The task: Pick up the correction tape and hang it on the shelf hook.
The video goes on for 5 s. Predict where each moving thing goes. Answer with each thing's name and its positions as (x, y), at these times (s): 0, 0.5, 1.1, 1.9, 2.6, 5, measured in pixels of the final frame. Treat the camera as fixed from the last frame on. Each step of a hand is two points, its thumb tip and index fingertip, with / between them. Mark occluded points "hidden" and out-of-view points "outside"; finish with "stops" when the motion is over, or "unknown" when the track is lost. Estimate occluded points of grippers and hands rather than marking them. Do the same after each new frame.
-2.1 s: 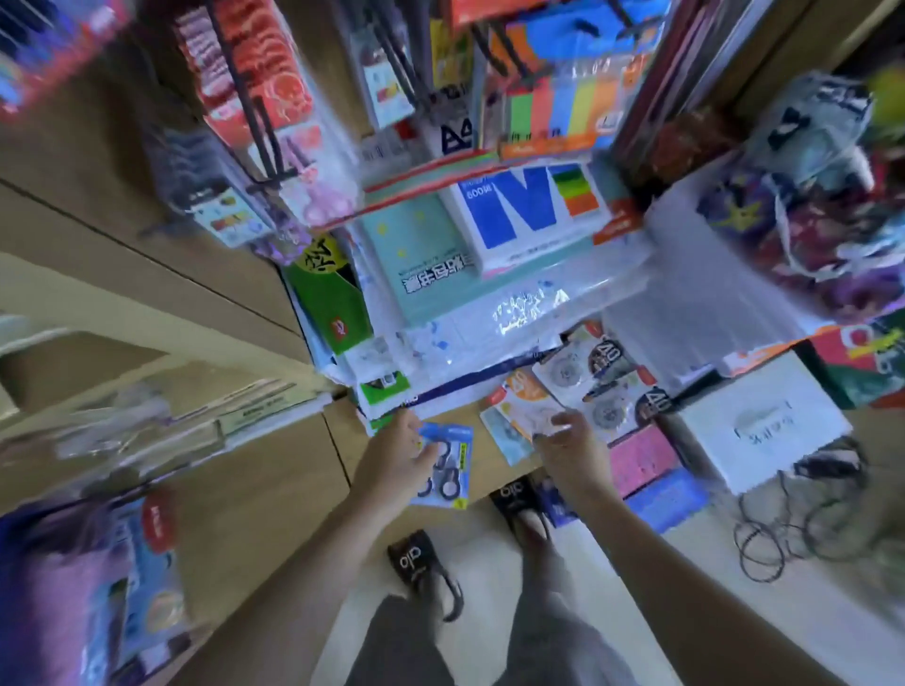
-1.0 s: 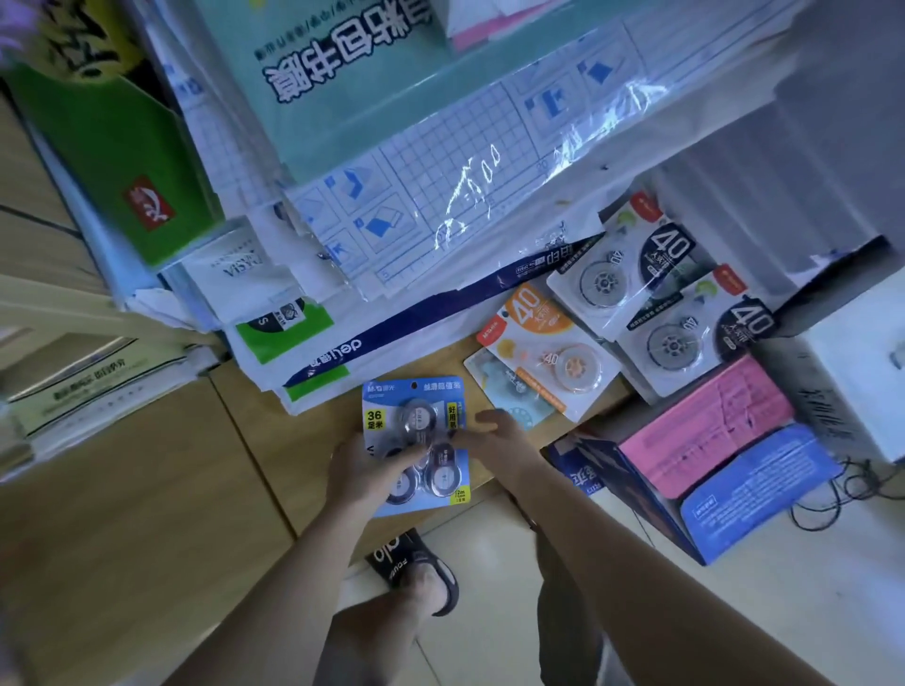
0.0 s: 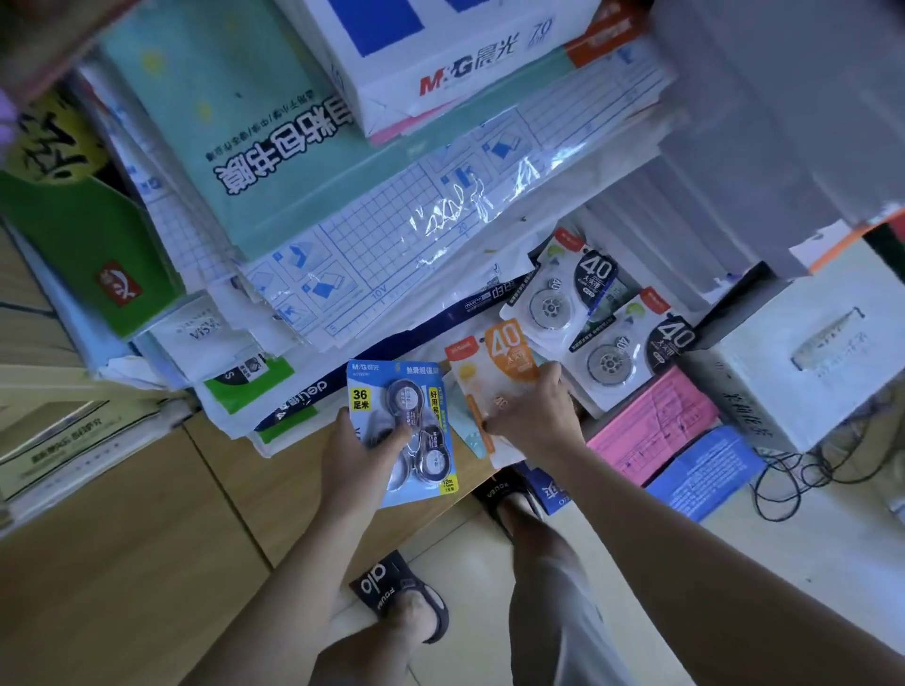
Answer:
blue correction tape value pack: (402, 431) (455, 393) (458, 382) (403, 310) hidden hidden
orange correction tape pack: (501, 389) (564, 310) (558, 305) (785, 289) hidden hidden
black and white correction tape pack: (560, 294) (560, 294) (580, 253) (743, 162) hidden hidden
left hand: (408, 425)/(382, 400) (472, 383)/(426, 354) (479, 367)/(432, 347) (427, 247)/(356, 197) unknown
right hand: (483, 426)/(527, 382) (527, 316)/(579, 320) (510, 296)/(553, 323) (715, 290)/(675, 302) unknown

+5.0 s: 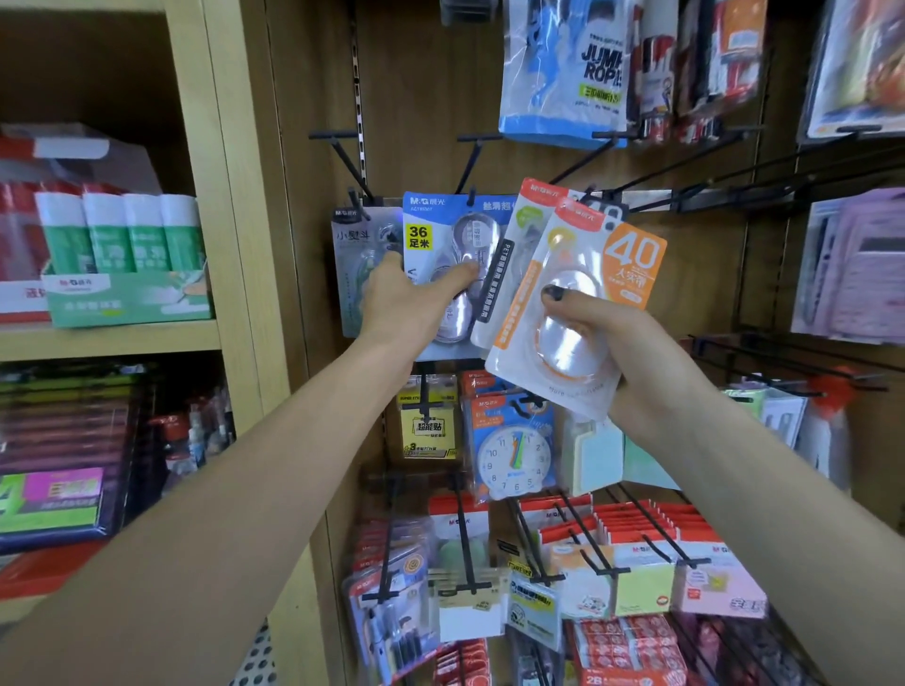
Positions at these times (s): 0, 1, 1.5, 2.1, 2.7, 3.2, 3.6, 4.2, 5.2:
orange correction tape pack: (577, 308) (641, 334) (743, 333) (827, 273) (664, 231) stops
black and white correction tape pack: (520, 269) (566, 265) (649, 288) (727, 334) (726, 303) (724, 294) (718, 290) (688, 296) (682, 305)
left hand: (482, 264)/(448, 266) (581, 281)/(562, 280) (683, 276)/(647, 289) (708, 313)/(694, 292) (733, 284)/(692, 261) (721, 283)/(675, 250) (713, 277)/(671, 247) (690, 272)/(646, 264) (680, 313)/(641, 278)
right hand: (546, 316)/(539, 326) (614, 350)/(600, 316) (716, 328)/(697, 305) (810, 273)/(799, 251) (775, 230)/(703, 248) (722, 280)/(715, 258) (719, 268)/(714, 248) (688, 272)/(689, 266) (681, 298)/(674, 269)

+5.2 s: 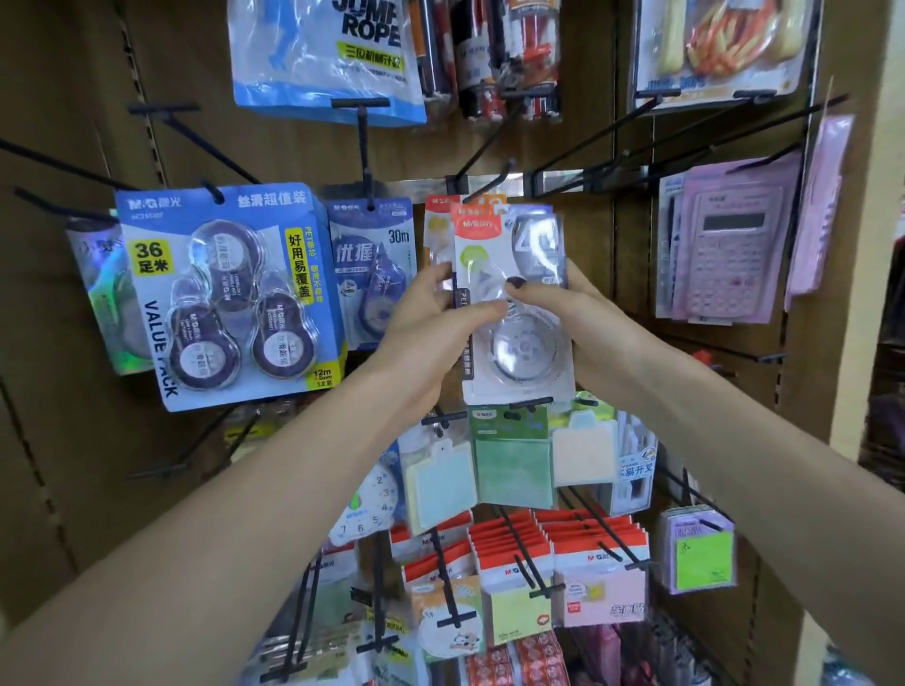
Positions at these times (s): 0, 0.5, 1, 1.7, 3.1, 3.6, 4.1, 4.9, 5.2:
black and white correction tape pack: (513, 304) (507, 301) (514, 285) (498, 286) (511, 262) (472, 264) (468, 268) hidden hidden
purple and white correction tape pack: hidden (503, 183) (509, 166) (494, 202) hidden hidden hidden hidden hidden
left hand: (506, 314)/(473, 275) (500, 318)/(463, 251) (501, 295)/(475, 229) (490, 274)/(466, 253) (495, 246)/(485, 242) (475, 308)/(451, 270) (470, 335)/(461, 298) outside outside
right hand: (506, 297)/(506, 262) (507, 291)/(515, 246) (512, 271)/(529, 231) (484, 268)/(497, 258) (510, 234)/(528, 204) (465, 241)/(485, 219) (523, 286)/(557, 273) outside outside

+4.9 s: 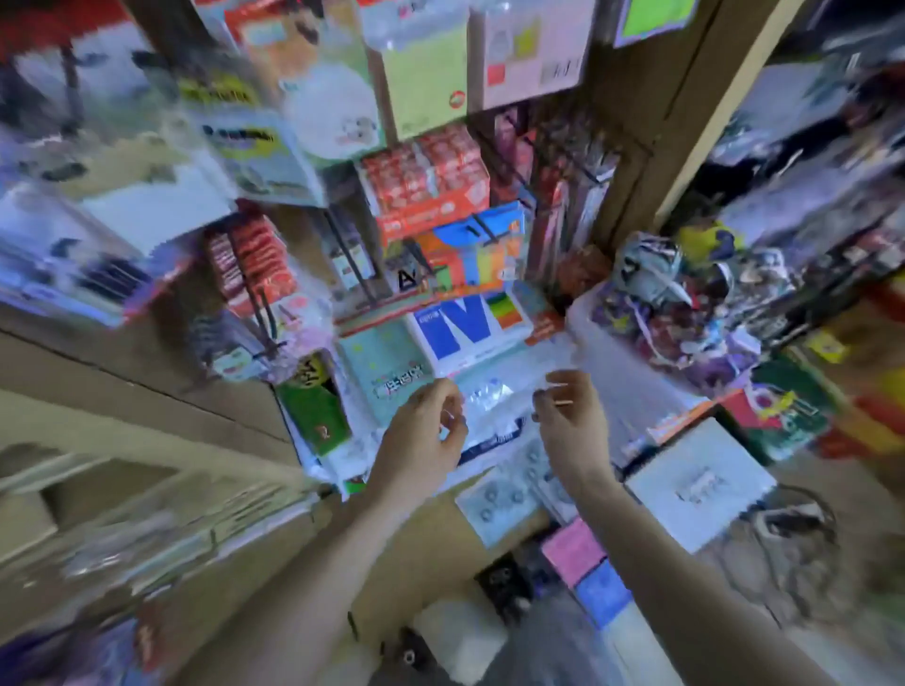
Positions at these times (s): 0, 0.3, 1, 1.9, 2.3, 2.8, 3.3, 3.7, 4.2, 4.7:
black and white correction tape pack: (557, 488) (557, 488) (570, 457) (560, 455) (559, 460) (564, 459) (564, 450) (601, 449) (702, 357) outside
teal tape multipack: (496, 504) (496, 504) (508, 498) (481, 503) (513, 463) (533, 457) (530, 453) (541, 440) (501, 385) (442, 376)
teal tape multipack: (534, 463) (534, 463) (534, 463) (534, 463) (534, 463) (559, 432) (553, 423) (576, 413) (549, 300) (609, 273)
left hand: (454, 419)/(459, 410) (488, 488)/(478, 469) (511, 501)/(485, 458) (485, 511)/(482, 488) (510, 475)/(512, 455) (527, 459)/(521, 451) (521, 465)/(524, 446) (532, 452)/(521, 420) (487, 356)/(524, 319) (426, 268)/(456, 240)
right hand: (538, 394)/(545, 384) (545, 503)/(567, 501) (566, 480)/(599, 455) (544, 486)/(598, 460) (541, 488)/(592, 457) (550, 488)/(593, 467) (568, 482)/(581, 458) (604, 476)/(603, 456) (674, 315)/(663, 293) outside

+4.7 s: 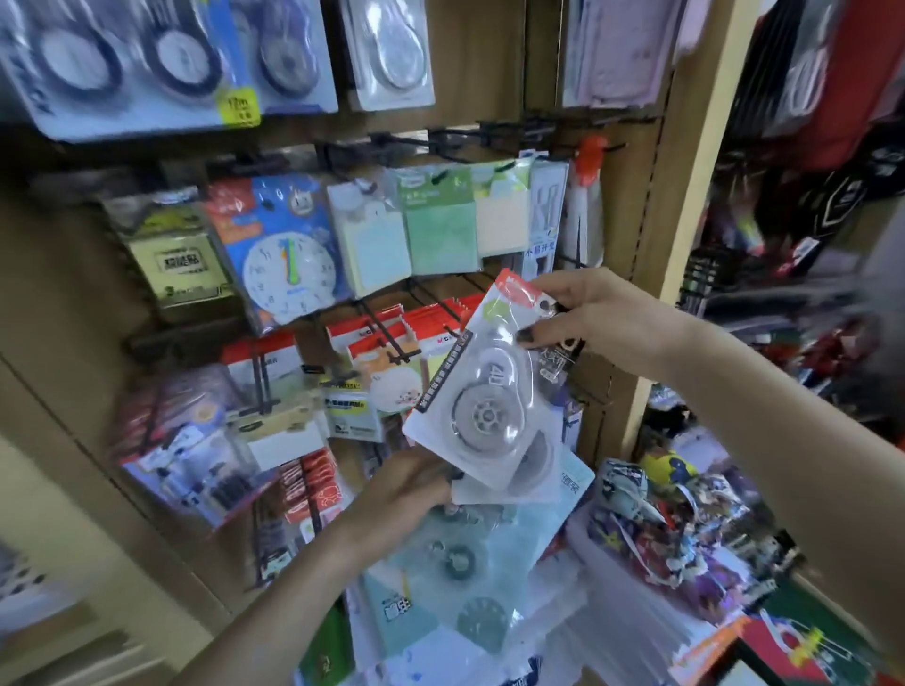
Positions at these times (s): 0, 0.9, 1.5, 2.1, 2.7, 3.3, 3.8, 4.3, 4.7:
black and white correction tape pack: (495, 385) (450, 367) (407, 285) outside outside outside outside outside outside
purple and white correction tape pack: (523, 467) (492, 463) (453, 396) (443, 145) outside outside outside outside outside
teal tape multipack: (467, 554) (457, 514) (442, 461) (437, 313) (445, 202) (453, 169) (464, 118) (485, 115) (495, 196)
teal tape multipack: (554, 498) (543, 417) (505, 394) (521, 232) hidden hidden (476, 181) (515, 183) (527, 290)
left hand: (457, 492)/(472, 475) (444, 438)/(445, 402) (425, 386)/(420, 350) (454, 230)/(430, 197) (468, 97)/(450, 62) (472, 62)/(464, 59) (463, 27)/(459, 93) (491, 22)/(502, 92) (518, 68)/(511, 97)
right hand: (525, 343)/(502, 317) (475, 317)/(453, 295) (435, 326)/(459, 268) (465, 57)/outside outside outside outside/(447, 18) (456, 30)/(443, 40) (480, 51)/(450, 72)

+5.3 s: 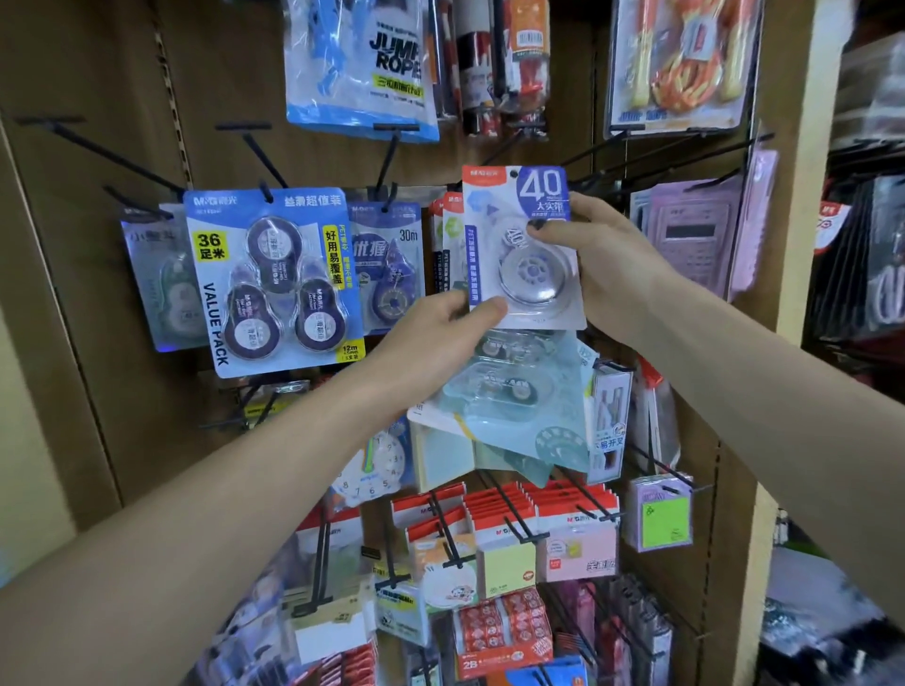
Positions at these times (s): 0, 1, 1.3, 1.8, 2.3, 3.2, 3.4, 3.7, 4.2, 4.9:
purple and white correction tape pack: (523, 249) (492, 257) (486, 254) stops
teal tape multipack: (509, 385) (487, 342) (479, 366) (504, 325) (565, 323) (617, 292) (617, 291) (589, 286) (559, 274) (601, 273)
teal tape multipack: (523, 463) (506, 390) (506, 440) (536, 234) (566, 206) (612, 185) (608, 188) (577, 197) (542, 206) (546, 217)
left hand: (504, 295)/(502, 322) (466, 317)/(463, 338) (471, 312)/(477, 328) (485, 264)/(480, 261) (550, 282)/(504, 240) (600, 263)/(560, 249) (604, 258)/(562, 249) (576, 255)/(542, 259) (558, 262)/(531, 270) (586, 282)/(568, 280)
right hand: (526, 237)/(536, 211) (485, 250)/(506, 239) (481, 250)/(496, 237) (552, 241)/(543, 275) (589, 317)/(569, 299) (641, 285)/(619, 251) (636, 279)/(615, 253) (602, 272)/(588, 261) (565, 266)/(556, 254) (592, 250)/(605, 243)

